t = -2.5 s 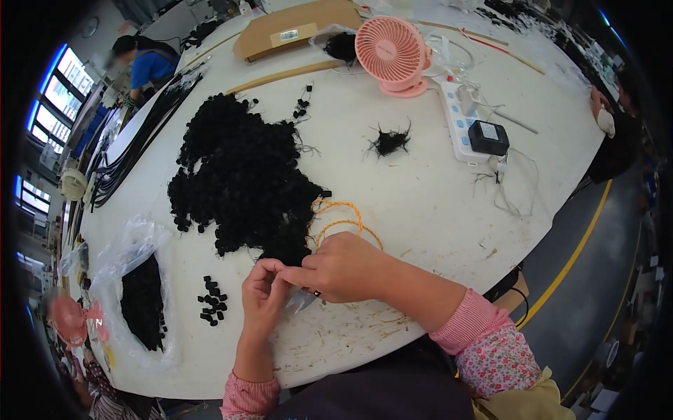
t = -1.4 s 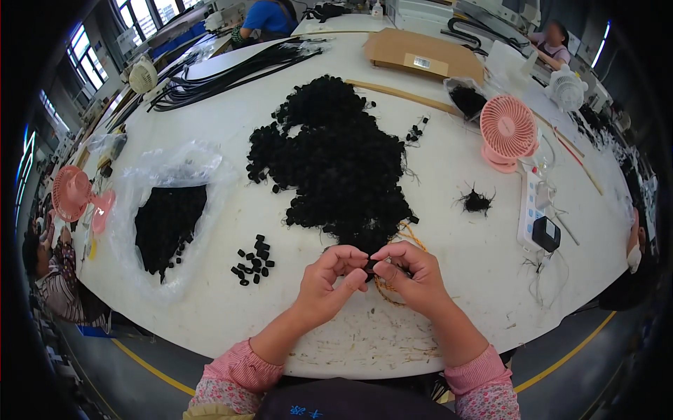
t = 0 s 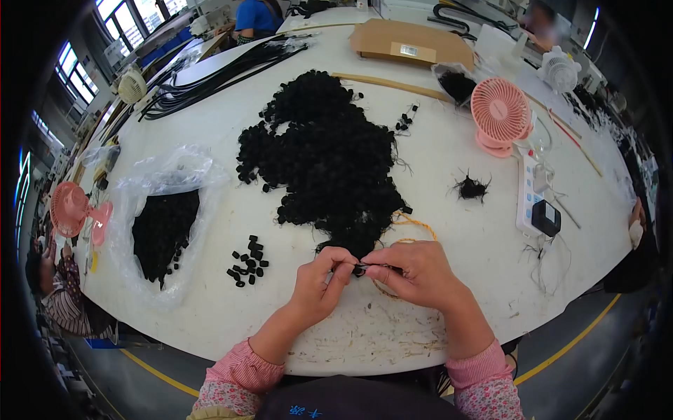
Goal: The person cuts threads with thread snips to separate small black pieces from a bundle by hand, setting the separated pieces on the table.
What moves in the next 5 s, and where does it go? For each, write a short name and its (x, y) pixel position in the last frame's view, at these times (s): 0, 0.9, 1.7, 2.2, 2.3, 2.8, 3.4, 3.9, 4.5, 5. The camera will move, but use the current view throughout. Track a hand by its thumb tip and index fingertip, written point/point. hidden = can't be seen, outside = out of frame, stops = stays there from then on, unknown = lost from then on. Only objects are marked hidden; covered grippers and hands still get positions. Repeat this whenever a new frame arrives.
small black fabric loop: (355, 269) (358, 272) (351, 266) (360, 262) (361, 255) (358, 266) (351, 266) (355, 270) (358, 271) (352, 267)
right hand: (374, 273)/(373, 261) (378, 274)/(378, 268) (370, 271)/(372, 256) (383, 265)/(381, 246) (381, 268)/(379, 249) (382, 277)/(372, 259) (373, 268)/(376, 252) (374, 273)/(376, 264) (375, 275)/(377, 266) (364, 279)/(368, 264)

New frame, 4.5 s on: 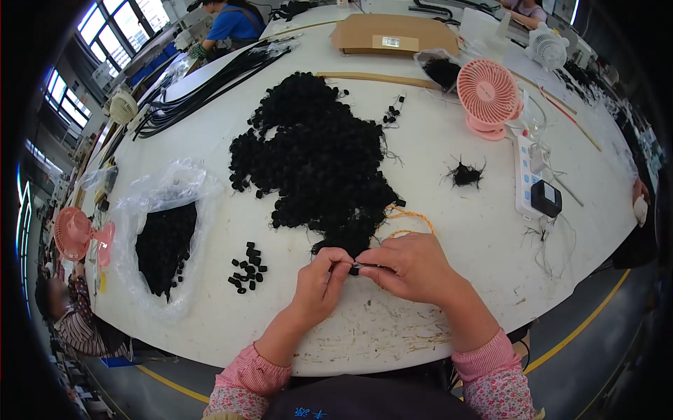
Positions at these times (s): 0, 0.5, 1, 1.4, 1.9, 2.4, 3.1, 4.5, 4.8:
thread snips with orange cord: (372, 267) (368, 267) (384, 255) (378, 259) (367, 256) (374, 254) (372, 265) (374, 251) (375, 253)
small black fabric loop: (352, 270) (347, 266) (354, 254) (349, 260) (334, 253) (340, 255) (350, 264) (338, 254) (340, 255)
left hand: (346, 263)/(347, 259) (340, 261)/(340, 257) (348, 266)/(347, 253) (348, 268)/(343, 255) (332, 254)/(331, 251) (339, 256)/(336, 254) (345, 268)/(346, 259) (335, 255)/(333, 253) (339, 256)/(337, 255)
right hand: (368, 272)/(370, 264) (358, 277)/(362, 262) (364, 259)/(365, 252) (358, 266)/(358, 258) (367, 264)/(365, 243) (372, 262)/(364, 252) (358, 275)/(356, 258) (368, 265)/(363, 250) (370, 264)/(363, 252)

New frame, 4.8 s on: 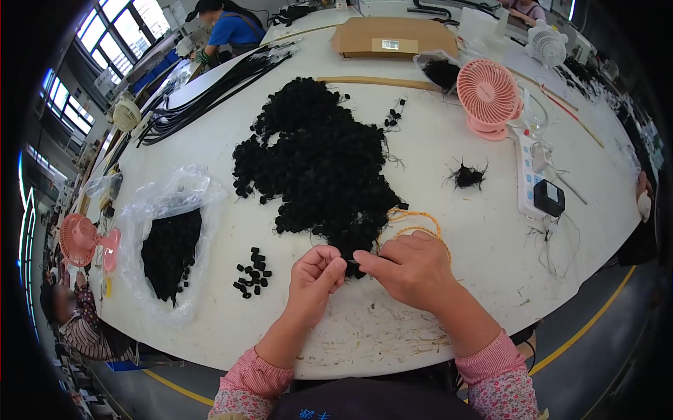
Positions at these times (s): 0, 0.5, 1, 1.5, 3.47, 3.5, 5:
thread snips with orange cord: (379, 257) (379, 261) (375, 263) (373, 252) (404, 221) (406, 218) (389, 266)
small black fabric loop: (344, 259) (352, 261) (347, 252) (268, 275) (270, 259) stops
left hand: (343, 260)/(341, 259) (350, 268)/(347, 261) (343, 263)/(337, 247) (280, 269)/(279, 255) (336, 248)/(343, 239) (333, 247)/(340, 238) (342, 260)/(344, 239)
right hand: (374, 267)/(367, 256) (365, 270)/(363, 255) (361, 272)/(353, 251) (366, 259)/(365, 250) (388, 224)/(391, 239) (392, 220)/(394, 235) (378, 266)/(371, 252)

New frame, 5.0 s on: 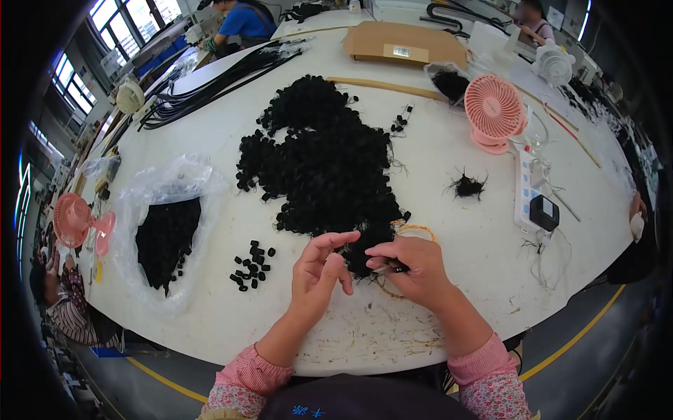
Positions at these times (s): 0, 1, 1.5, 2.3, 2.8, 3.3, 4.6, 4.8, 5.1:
thread snips with orange cord: (391, 267) (393, 264) (391, 268) (376, 268) (373, 270) (377, 270) (386, 275) (382, 279) (379, 263)
left hand: (345, 258)/(349, 237) (353, 265)/(351, 241) (354, 264)/(359, 258) (346, 261)/(350, 258) (348, 261)/(351, 259) (346, 260)/(347, 257) (356, 266)/(359, 260) (351, 262)/(355, 257) (345, 259)/(346, 256)
right hand: (380, 267)/(376, 252) (378, 264)/(376, 253) (378, 270)/(372, 258) (372, 272)/(372, 263) (373, 275)/(378, 268) (368, 277)/(369, 259) (374, 281)/(375, 261) (369, 285)/(371, 264) (372, 272)/(372, 254)

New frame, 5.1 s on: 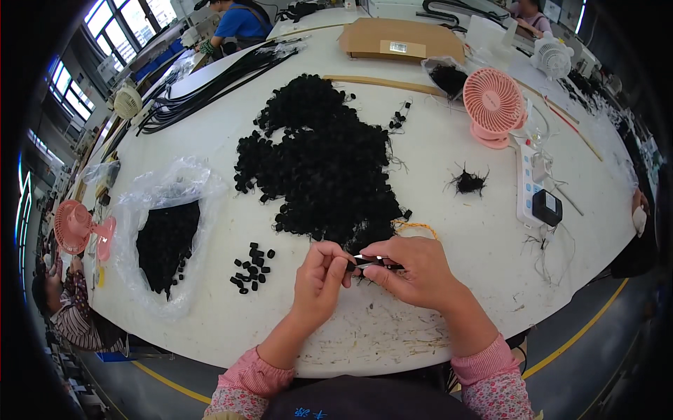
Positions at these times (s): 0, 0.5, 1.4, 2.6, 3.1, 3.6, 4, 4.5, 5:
thread snips with orange cord: (379, 262) (378, 267) (376, 268) (385, 264) (376, 272) (354, 265) (364, 257) (368, 252) (380, 258)
small black fabric loop: (350, 266) (354, 269) (353, 266) (357, 259) (357, 263) (331, 258) hidden hidden hidden
left hand: (344, 259)/(345, 256) (346, 262)/(349, 260) (345, 261)/(347, 257) (355, 270)/(349, 249) (349, 265)/(350, 260) (324, 254)/(326, 254) (327, 247)/(328, 248) (332, 248)/(332, 248) (337, 252)/(339, 253)
right hand: (371, 272)/(371, 254) (371, 272)/(373, 262) (367, 277)/(369, 260) (372, 268)/(377, 255) (367, 281)/(373, 260) (349, 277)/(357, 260) (360, 269)/(365, 262) (361, 269)/(363, 263) (369, 262)/(368, 259)

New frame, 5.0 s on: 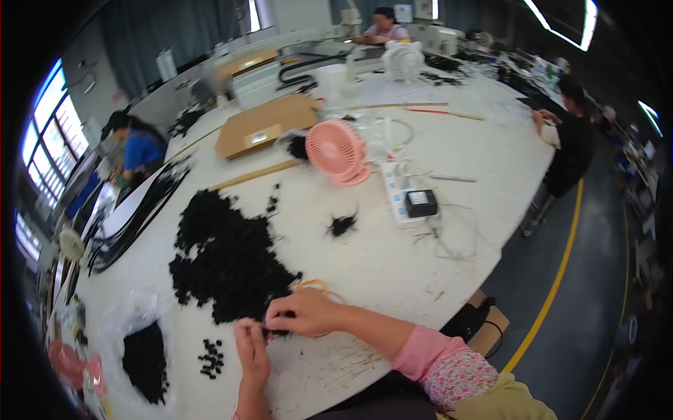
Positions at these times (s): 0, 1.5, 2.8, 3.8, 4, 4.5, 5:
right hand: (273, 324)/(276, 322) (273, 322)/(271, 318) (290, 320)/(271, 317) (275, 333)/(262, 322) (274, 335)/(262, 322) (281, 321)/(268, 314) (282, 319)/(269, 312)

